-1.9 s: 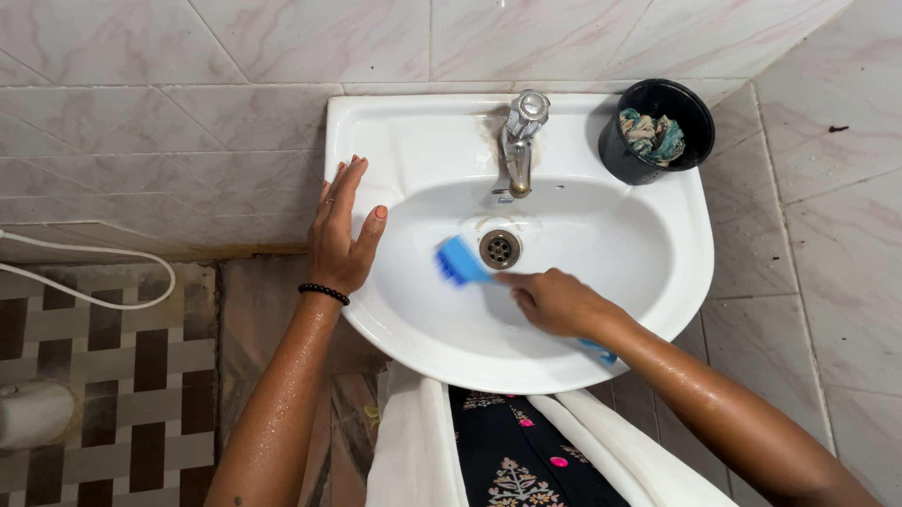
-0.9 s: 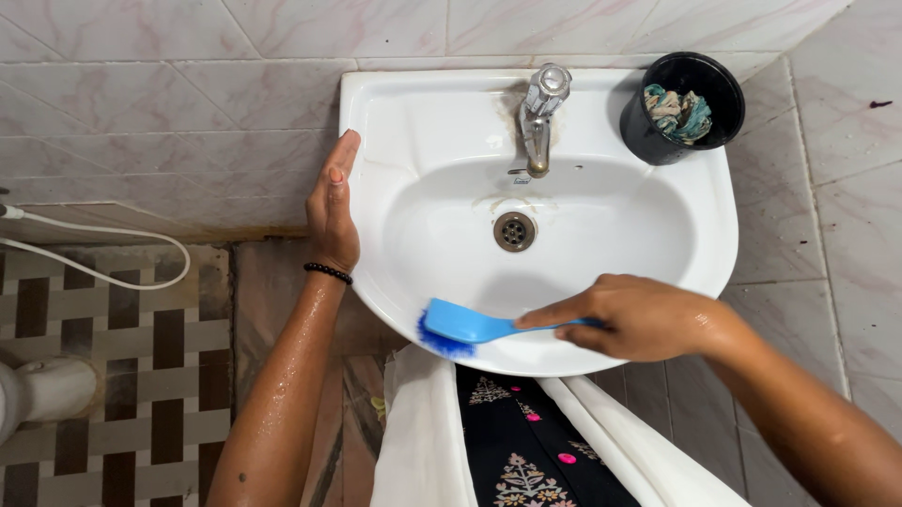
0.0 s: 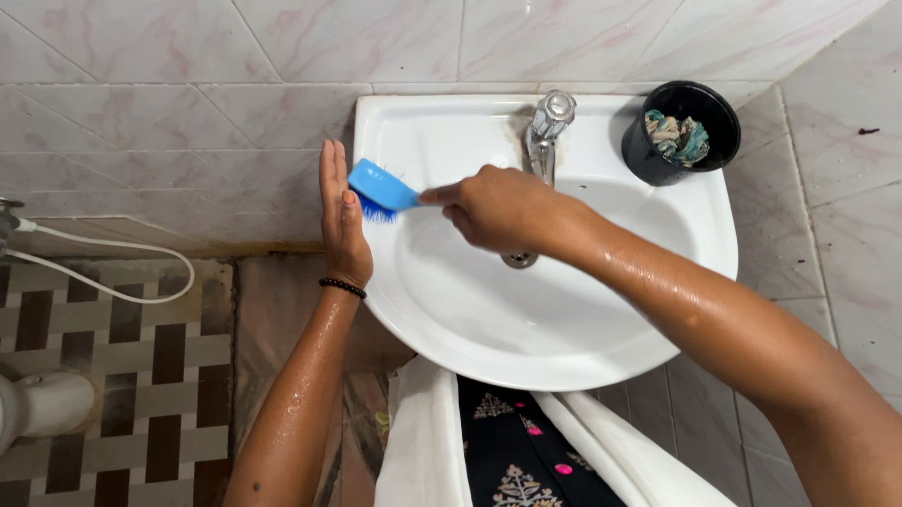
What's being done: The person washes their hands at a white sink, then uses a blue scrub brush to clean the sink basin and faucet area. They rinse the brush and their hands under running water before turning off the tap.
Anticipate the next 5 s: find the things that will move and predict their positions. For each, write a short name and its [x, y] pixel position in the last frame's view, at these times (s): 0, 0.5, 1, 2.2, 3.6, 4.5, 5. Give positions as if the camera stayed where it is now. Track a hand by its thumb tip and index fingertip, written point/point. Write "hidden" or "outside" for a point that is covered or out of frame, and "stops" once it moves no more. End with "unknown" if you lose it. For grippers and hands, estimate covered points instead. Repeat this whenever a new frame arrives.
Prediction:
blue scrub brush: [413, 200] [435, 173] [471, 172] [490, 238] [590, 290] [740, 311] [750, 302]
left hand: [346, 194]/[323, 145] [417, 200]/[371, 148] [434, 210]/[407, 156] [427, 173]/[387, 116] [445, 221]/[423, 158] [639, 368]/[600, 304] [619, 372]/[581, 306]
right hand: [452, 202]/[420, 190] [474, 192]/[450, 167] [518, 194]/[490, 170] [526, 260]/[495, 234] [618, 296]/[588, 287] [805, 338]/[776, 320] [809, 333]/[766, 308]

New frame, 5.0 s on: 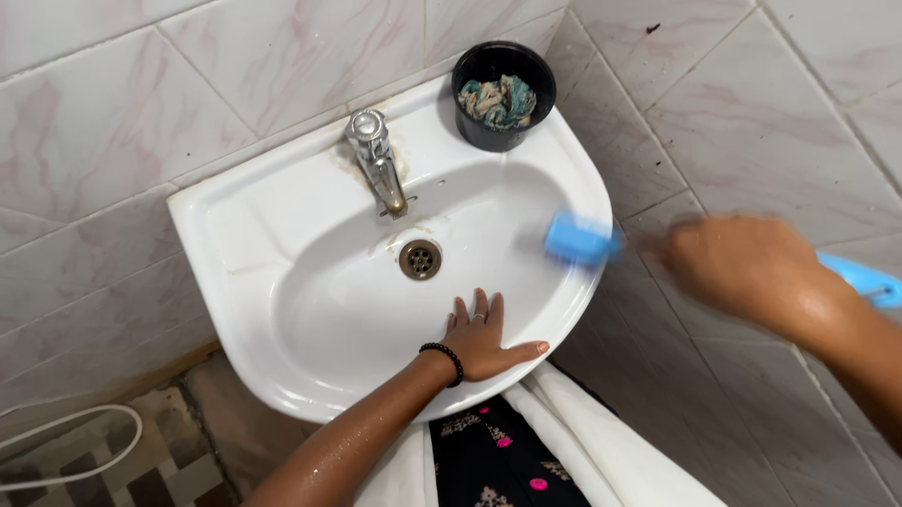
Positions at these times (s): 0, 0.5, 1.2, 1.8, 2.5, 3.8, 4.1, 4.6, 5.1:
blue scrub brush: [616, 246] [462, 244] [434, 223] [520, 184] [491, 227] [414, 292] [482, 224] [465, 252] [415, 294]
left hand: [543, 350]/[496, 295] [470, 371]/[448, 328] [469, 377]/[436, 343] [468, 371]/[432, 337] [463, 350]/[430, 299] [307, 316]/[266, 277] [307, 317]/[279, 276] [310, 314]/[283, 275] [315, 315]/[288, 275]
right hand: [670, 259]/[633, 245] [490, 250]/[467, 237] [480, 240]/[435, 225] [564, 213]/[513, 189] [521, 246]/[486, 231] [445, 297]/[411, 295] [511, 253]/[480, 243] [486, 272]/[450, 268] [461, 302]/[419, 289]

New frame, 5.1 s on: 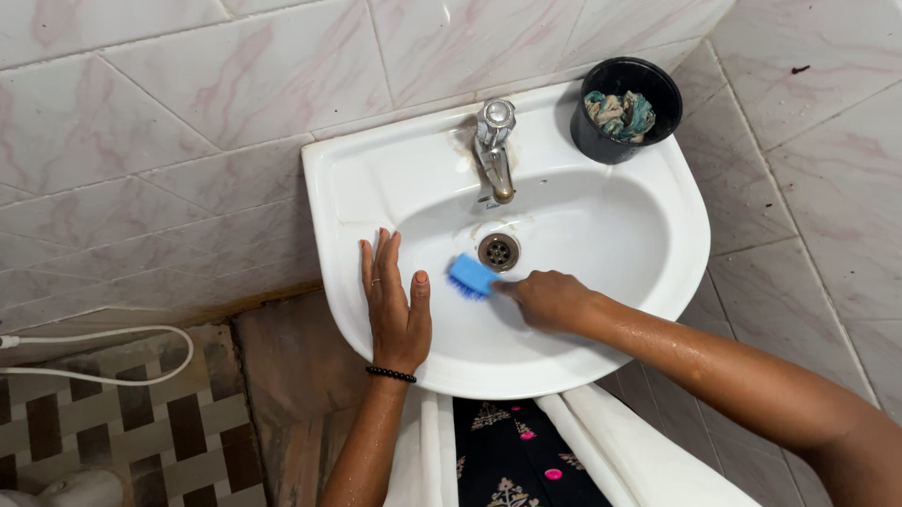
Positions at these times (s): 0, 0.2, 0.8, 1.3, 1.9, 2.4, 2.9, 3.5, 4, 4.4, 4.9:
blue scrub brush: [495, 283] [519, 250] [491, 285] [518, 308] [623, 329] [509, 322] [525, 299] [441, 301] [470, 310] [574, 314] [509, 308]
left hand: [424, 278]/[398, 238] [423, 279]/[399, 240] [429, 276]/[403, 238] [513, 342]/[492, 284] [560, 326]/[550, 323] [546, 326]/[535, 311] [591, 296]/[578, 286] [486, 319]/[475, 303] [519, 282]/[501, 291] [548, 288]/[548, 276] [472, 311]/[447, 274]
right hand: [540, 299]/[498, 279] [546, 272]/[513, 247] [524, 304]/[492, 291] [550, 329]/[512, 309] [672, 216]/[648, 213] [686, 216]/[647, 220] [693, 219]/[652, 220] [686, 224]/[649, 226] [669, 227]/[640, 227] [571, 307]/[554, 265] [545, 318]/[526, 303]

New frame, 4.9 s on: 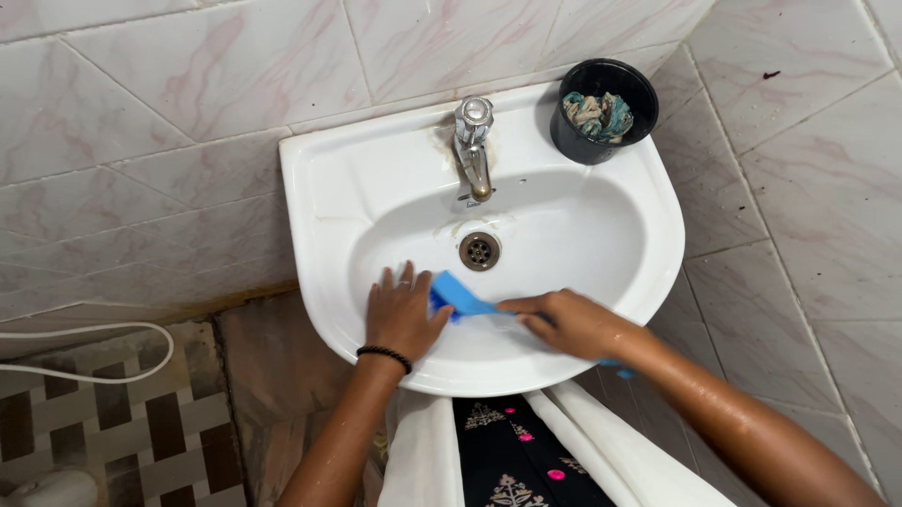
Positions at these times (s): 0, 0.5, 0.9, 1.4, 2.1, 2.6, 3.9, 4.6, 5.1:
blue scrub brush: [490, 307] [477, 286] [475, 269] [517, 248] [475, 290] [553, 300] [544, 282] [554, 286] [544, 300]
left hand: [454, 309]/[430, 273] [453, 312]/[426, 266] [452, 312]/[425, 269] [453, 312]/[426, 270] [455, 315]/[428, 273] [457, 316]/[430, 275] [479, 240]/[480, 243] [476, 231]/[484, 237] [448, 227]/[464, 236]
right hand: [526, 317]/[507, 302] [509, 298]/[498, 290] [513, 292]/[486, 269] [549, 267]/[521, 246] [517, 300]/[490, 288] [583, 304]/[553, 292] [479, 150]/[468, 125] [503, 225]/[491, 235] [500, 285]/[503, 247]

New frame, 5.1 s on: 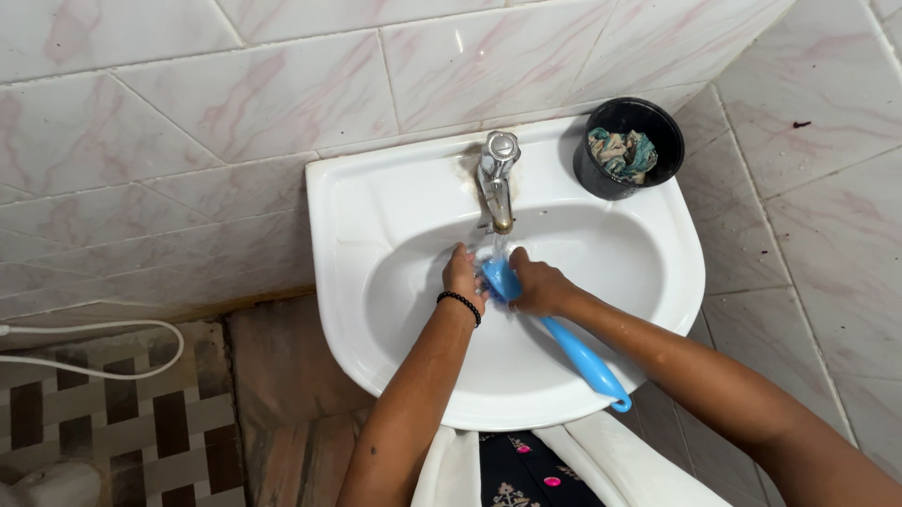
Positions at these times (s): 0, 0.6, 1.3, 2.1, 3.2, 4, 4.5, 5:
blue scrub brush: [552, 325] [584, 307] [566, 307] [485, 279] [567, 257] [680, 208] [677, 148] [689, 161]
left hand: [460, 245]/[475, 253] [471, 245]/[493, 248] [465, 234]/[481, 245] [429, 275]/[404, 268] [483, 265]/[478, 250] [481, 255]/[486, 247] [472, 250]/[478, 245] [481, 254]/[487, 249]
right hand: [509, 308]/[514, 270] [536, 277]/[520, 280] [514, 295]/[499, 285] [457, 290]/[449, 271] [600, 268]/[571, 244] [716, 252]/[704, 214] [699, 180]/[692, 144] [633, 203]/[630, 198]

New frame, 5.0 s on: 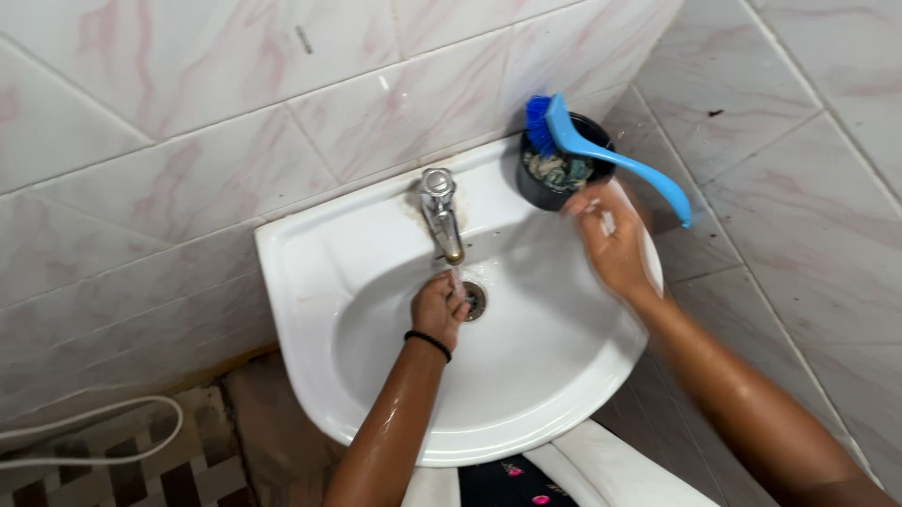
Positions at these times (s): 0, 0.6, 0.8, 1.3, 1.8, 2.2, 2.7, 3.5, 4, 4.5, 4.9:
left hand: [445, 278]/[451, 272] [471, 255]/[498, 261] [476, 258]/[495, 269] [447, 273]/[456, 270] [393, 296]/[406, 290] [335, 338]/[337, 320] [365, 305]/[319, 276] [364, 271]/[321, 241] [429, 261]/[381, 221] [391, 268]/[372, 235] [380, 332]/[350, 283]
right hand: [571, 213]/[567, 209] [469, 263]/[453, 268] [459, 273]/[450, 280] [476, 263]/[458, 263] [422, 262]/[423, 275] [323, 287]/[325, 235] [360, 316]/[338, 291] [384, 256]/[372, 243] [516, 269]/[502, 270] [449, 250]/[444, 257] [384, 325]/[373, 320]

